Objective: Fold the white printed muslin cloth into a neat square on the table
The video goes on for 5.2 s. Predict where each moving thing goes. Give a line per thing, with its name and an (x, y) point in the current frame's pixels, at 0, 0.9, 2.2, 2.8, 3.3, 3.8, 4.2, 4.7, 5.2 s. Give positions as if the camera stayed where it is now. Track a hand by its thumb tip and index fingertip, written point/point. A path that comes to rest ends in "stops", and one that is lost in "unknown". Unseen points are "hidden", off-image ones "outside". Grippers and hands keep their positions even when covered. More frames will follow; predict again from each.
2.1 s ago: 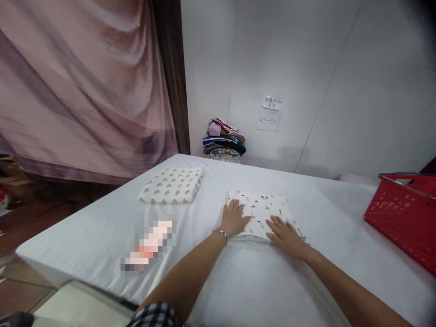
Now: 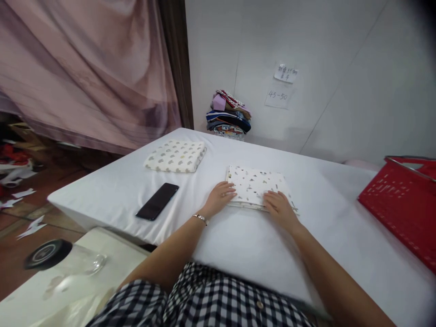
left hand: (235, 194)/(236, 192) (240, 199)/(240, 202) (234, 202)/(235, 205) (233, 201)/(237, 200) (233, 201)/(237, 199) (233, 201)/(237, 199) (233, 201)/(237, 199) (233, 202)/(236, 199) (232, 205)/(235, 202)
right hand: (265, 204)/(262, 199) (259, 205)/(253, 202) (258, 208)/(251, 204) (306, 204)/(301, 202) (296, 204)/(297, 212) (294, 203)/(296, 213) (294, 203)/(297, 212) (293, 201)/(295, 206) (292, 204)/(297, 215)

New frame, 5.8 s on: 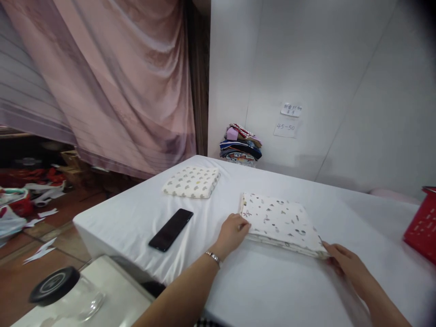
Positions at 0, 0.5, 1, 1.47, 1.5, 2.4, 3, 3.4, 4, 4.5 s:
left hand: (249, 225)/(250, 229) (245, 222)/(241, 225) (247, 224)/(241, 225) (246, 224)/(240, 225) (246, 224)/(240, 225) (248, 207)/(242, 209) (247, 208)/(242, 209) (251, 203)/(244, 205) (249, 203)/(244, 205) (250, 196)/(244, 200)
right hand: (322, 244)/(326, 255) (320, 241)/(330, 256) (319, 240)/(321, 239) stops

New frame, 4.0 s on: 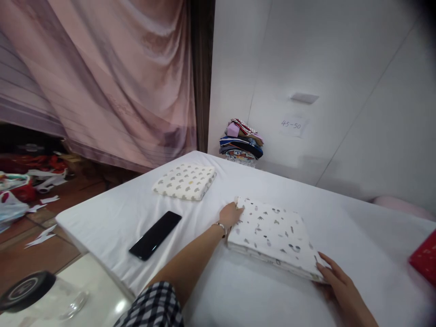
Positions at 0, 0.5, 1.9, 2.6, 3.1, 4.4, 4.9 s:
white printed muslin cloth: (272, 233) (272, 232) (272, 233) (273, 232) (285, 224) (263, 223) (264, 220)
left hand: (242, 209)/(238, 211) (244, 202)/(238, 204) (244, 218)/(236, 211) (243, 230)/(230, 219) (246, 192)/(247, 194) (233, 221)/(228, 212) (250, 236)/(255, 230)
right hand: (317, 261)/(317, 253) (317, 260)/(316, 253) (316, 261)/(317, 253) (314, 260)/(317, 253) (332, 224)/(329, 217) (299, 249)/(303, 240) (282, 247)/(276, 238)

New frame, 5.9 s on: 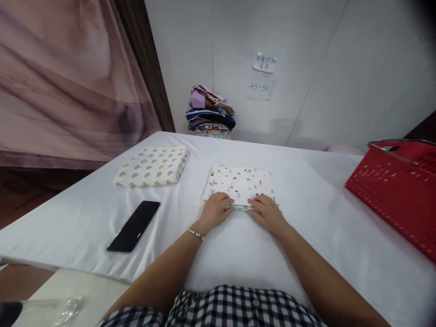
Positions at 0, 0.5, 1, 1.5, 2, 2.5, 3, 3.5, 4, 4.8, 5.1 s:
left hand: (234, 208)/(235, 203) (233, 205)/(234, 203) (225, 205)/(234, 200) (225, 203)/(230, 197) (220, 205)/(228, 199) (218, 204)/(222, 200) (206, 199)/(203, 192) (205, 200)/(203, 204) (205, 203)/(202, 206) (208, 202)/(203, 207) (213, 203)/(204, 203)
right hand: (251, 210)/(248, 203) (252, 207)/(247, 203) (252, 208)/(247, 201) (256, 206)/(246, 200) (257, 208)/(244, 202) (247, 208)/(240, 198) (243, 211)/(233, 202) (219, 204)/(214, 199) (210, 197)/(208, 200) (213, 194)/(211, 194) (213, 193)/(211, 194)

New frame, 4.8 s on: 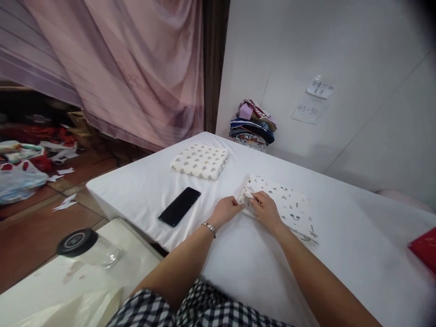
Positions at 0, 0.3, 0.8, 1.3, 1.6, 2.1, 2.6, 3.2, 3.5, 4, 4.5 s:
left hand: (243, 206)/(237, 208) (247, 208)/(238, 206) (243, 208)/(240, 209) (244, 205)/(238, 201) (245, 204)/(240, 197) (249, 203)/(237, 193) (248, 204)/(240, 195) (248, 202)/(242, 196) (243, 197)/(240, 195) (245, 200)/(240, 196) (244, 200)/(237, 192)
right hand: (252, 199)/(249, 199) (252, 198)/(249, 199) (254, 198)/(250, 197) (251, 201)/(247, 201) (254, 198)/(250, 199) (257, 198)/(254, 198) (258, 197)/(255, 197) (254, 200)/(248, 197) (249, 204)/(245, 203) (280, 223)/(273, 214) (317, 227)/(314, 231)

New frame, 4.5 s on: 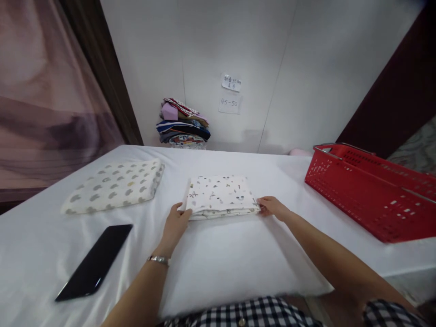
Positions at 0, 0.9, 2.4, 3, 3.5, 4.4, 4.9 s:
white printed muslin cloth: (220, 195) (228, 203) (228, 206) (228, 203) (231, 202) (229, 202) (232, 202)
left hand: (190, 209)/(182, 204) (200, 227)/(191, 215) (213, 196)/(203, 187) (219, 210)/(215, 202) (218, 226)/(217, 228) (207, 234)/(218, 226) (210, 236)/(220, 225)
right hand: (257, 200)/(256, 204) (259, 205)/(259, 200) (237, 188)/(238, 181) (245, 211)/(239, 204) (246, 218)/(240, 219) (254, 200)/(258, 192) (261, 198)/(255, 191)

